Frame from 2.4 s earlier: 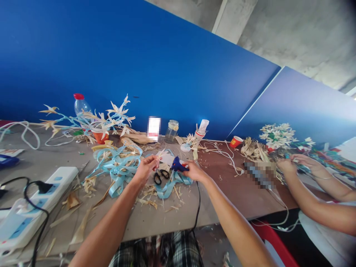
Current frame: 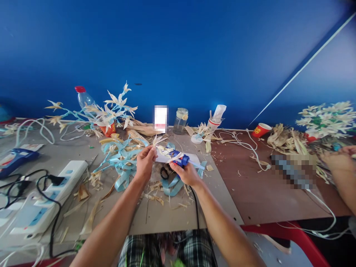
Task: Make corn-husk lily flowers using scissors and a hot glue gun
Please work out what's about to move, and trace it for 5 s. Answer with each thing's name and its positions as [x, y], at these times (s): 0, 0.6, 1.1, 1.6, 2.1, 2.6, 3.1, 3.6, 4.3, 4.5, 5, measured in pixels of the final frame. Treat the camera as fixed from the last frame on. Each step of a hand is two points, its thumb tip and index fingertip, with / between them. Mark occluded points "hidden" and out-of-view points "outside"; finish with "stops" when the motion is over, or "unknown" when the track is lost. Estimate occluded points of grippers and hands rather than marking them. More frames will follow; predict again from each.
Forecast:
blue hot glue gun: [181, 159] [180, 160] [181, 159] [182, 159] [180, 160] [179, 160] [178, 160] [188, 157] [193, 154] [194, 153] [190, 153]
right hand: [171, 163]/[169, 165] [171, 163]/[168, 165] [172, 163]/[169, 165] [173, 163]/[171, 166] [171, 163]/[169, 166] [171, 164]/[169, 166] [170, 163]/[169, 166] [178, 160]/[177, 162] [183, 155]/[183, 159] [184, 154]/[183, 156] [185, 155]/[188, 155]

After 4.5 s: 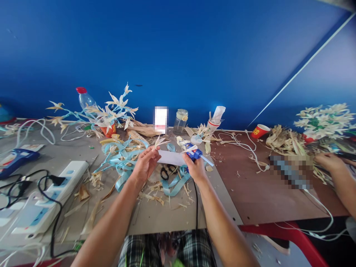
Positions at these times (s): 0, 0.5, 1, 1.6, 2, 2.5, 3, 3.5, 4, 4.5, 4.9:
corn-husk lily on a wire stem: [159, 143] [157, 143] [157, 143] [160, 146] [162, 144] [162, 147] [172, 157] [179, 157] stops
left hand: [156, 149]/[158, 149] [154, 148]/[161, 149] [155, 149]/[159, 150] [159, 151]/[162, 150] [161, 151]/[163, 160] [163, 153]/[164, 153] [172, 160]/[170, 166] [174, 164]/[176, 167] stops
right hand: [184, 155]/[183, 157] [185, 155]/[187, 156] [186, 159]/[190, 158] [186, 159]/[191, 157] [187, 159]/[191, 158] [182, 159]/[177, 157] [176, 158]/[173, 158] [177, 158]/[177, 159] [180, 158]/[176, 159] [175, 159]/[178, 158] [175, 159]/[176, 161]

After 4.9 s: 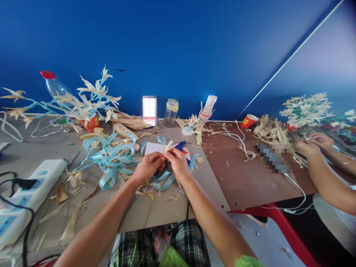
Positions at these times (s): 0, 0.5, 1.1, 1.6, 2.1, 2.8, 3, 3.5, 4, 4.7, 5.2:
corn-husk lily on a wire stem: [169, 148] [171, 152] [174, 158] [174, 159] [170, 157] [172, 161] [172, 159] [162, 145] [169, 148] [162, 150] [161, 152]
left hand: [165, 158]/[164, 163] [163, 158]/[165, 162] [167, 163]/[172, 161] [166, 164]/[171, 162] [165, 162]/[170, 158] [162, 161]/[168, 161] [161, 161]/[167, 160] [156, 153]/[157, 153] [161, 155]/[162, 154] [158, 152]/[158, 154] [156, 150]/[155, 156]
right hand: [164, 152]/[165, 154] [186, 140]/[175, 142] [176, 152]/[175, 152] [178, 155]/[174, 153] [176, 153]/[175, 153] [173, 153]/[173, 158] [180, 145]/[179, 154] [167, 155]/[162, 149] [167, 153]/[163, 154] [161, 156]/[161, 163] [159, 158]/[158, 164]

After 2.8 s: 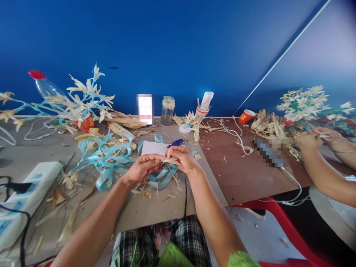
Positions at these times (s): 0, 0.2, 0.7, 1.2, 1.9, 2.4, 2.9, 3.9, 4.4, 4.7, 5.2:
corn-husk lily on a wire stem: [169, 159] [169, 158] [158, 144] [165, 147] [158, 149] [157, 150] [157, 150] [152, 148] [156, 146] stops
left hand: [158, 160]/[165, 160] [157, 160]/[164, 158] [152, 152]/[154, 151] [158, 154]/[159, 153] [154, 151]/[154, 153] [152, 149]/[152, 155] [154, 151]/[154, 155] [151, 148]/[150, 152] [152, 148]/[151, 152] [152, 148]/[151, 153] [158, 152]/[156, 153]
right hand: [169, 151]/[169, 157] [176, 143]/[175, 152] [163, 154]/[158, 148] [163, 151]/[160, 153] [157, 155]/[158, 162] [155, 157]/[154, 162] [156, 156]/[155, 161] [159, 158]/[158, 150] [154, 157]/[159, 152] [158, 151]/[158, 156] [160, 151]/[160, 156]

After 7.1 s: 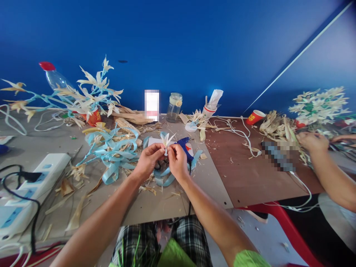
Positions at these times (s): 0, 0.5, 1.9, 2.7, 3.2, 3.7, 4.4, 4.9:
corn-husk lily on a wire stem: [166, 142] [164, 142] [152, 139] [162, 145] [170, 150] [173, 155] [173, 158] [170, 151]
left hand: [165, 150]/[165, 149] [165, 150]/[163, 149] [156, 144]/[156, 147] [159, 148]/[158, 147] [165, 154]/[165, 152] [167, 159]/[168, 156] [170, 162]/[168, 161] [168, 156]/[165, 155]
right hand: [169, 148]/[168, 151] [167, 150]/[165, 153] [168, 147]/[167, 149] [169, 147]/[170, 149] [176, 143]/[172, 146] [174, 145]/[176, 151] [170, 147]/[171, 154] [182, 137]/[176, 145]

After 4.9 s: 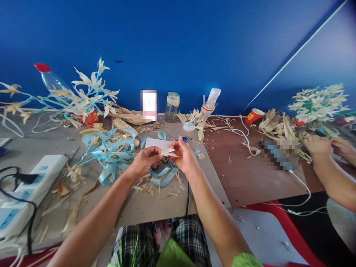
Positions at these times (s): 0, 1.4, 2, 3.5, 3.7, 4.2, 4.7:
corn-husk lily on a wire stem: [166, 151] [161, 146] [158, 142] [159, 141] [159, 141] [157, 141] [151, 138]
left hand: [164, 156]/[161, 155] [159, 150]/[157, 150] [157, 148]/[155, 150] [154, 152]/[157, 147] [155, 155]/[158, 147] [157, 151]/[155, 147] [154, 147]/[150, 144]
right hand: [178, 137]/[172, 145] [169, 145]/[170, 150] [175, 140]/[173, 147] [169, 147]/[169, 148] [167, 154]/[167, 148] [172, 147]/[172, 147] [181, 140]/[179, 138]

